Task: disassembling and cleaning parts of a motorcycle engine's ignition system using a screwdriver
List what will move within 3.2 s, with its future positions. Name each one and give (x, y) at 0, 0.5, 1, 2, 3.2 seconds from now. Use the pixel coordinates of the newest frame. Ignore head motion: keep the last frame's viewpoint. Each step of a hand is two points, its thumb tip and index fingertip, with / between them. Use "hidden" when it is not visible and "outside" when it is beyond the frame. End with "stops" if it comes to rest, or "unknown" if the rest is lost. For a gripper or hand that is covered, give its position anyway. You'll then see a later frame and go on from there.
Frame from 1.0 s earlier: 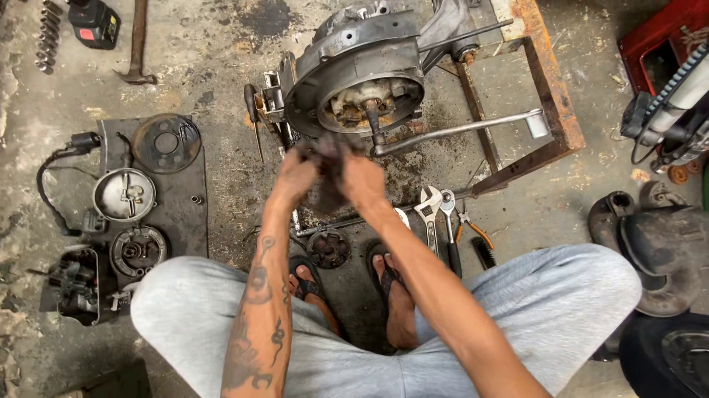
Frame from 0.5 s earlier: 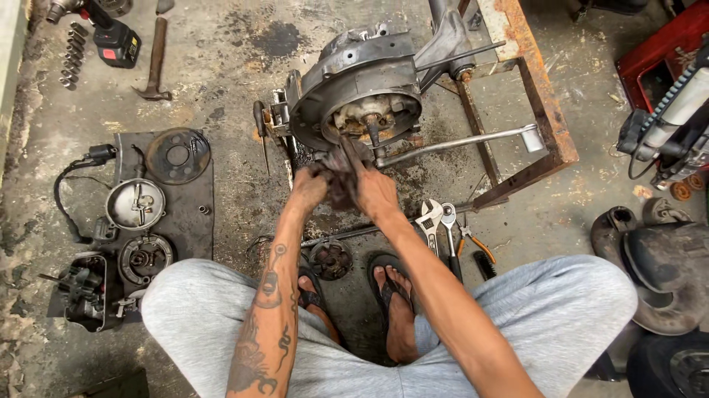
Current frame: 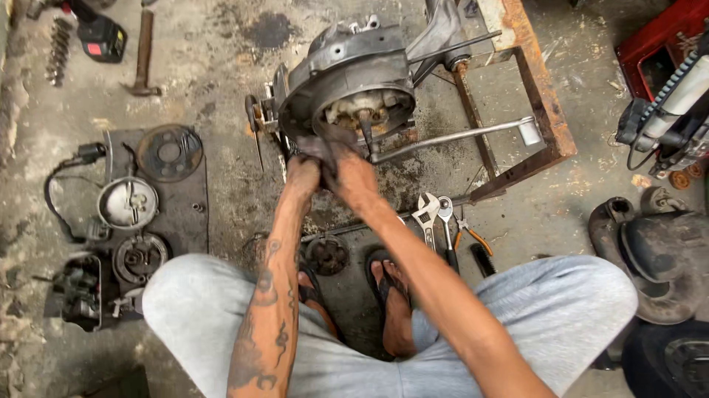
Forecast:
dark dirty rag: (328, 153) (327, 147) (322, 150) (326, 157) (351, 158)
left hand: (325, 163)/(330, 162) (323, 153)/(329, 147) (331, 167)/(330, 167) (323, 156)/(325, 164) (348, 176)/(349, 175)
right hand: (327, 170)/(331, 136) (320, 165)/(328, 136) (323, 173)/(328, 146) (327, 171)/(332, 140) (368, 170)/(363, 142)

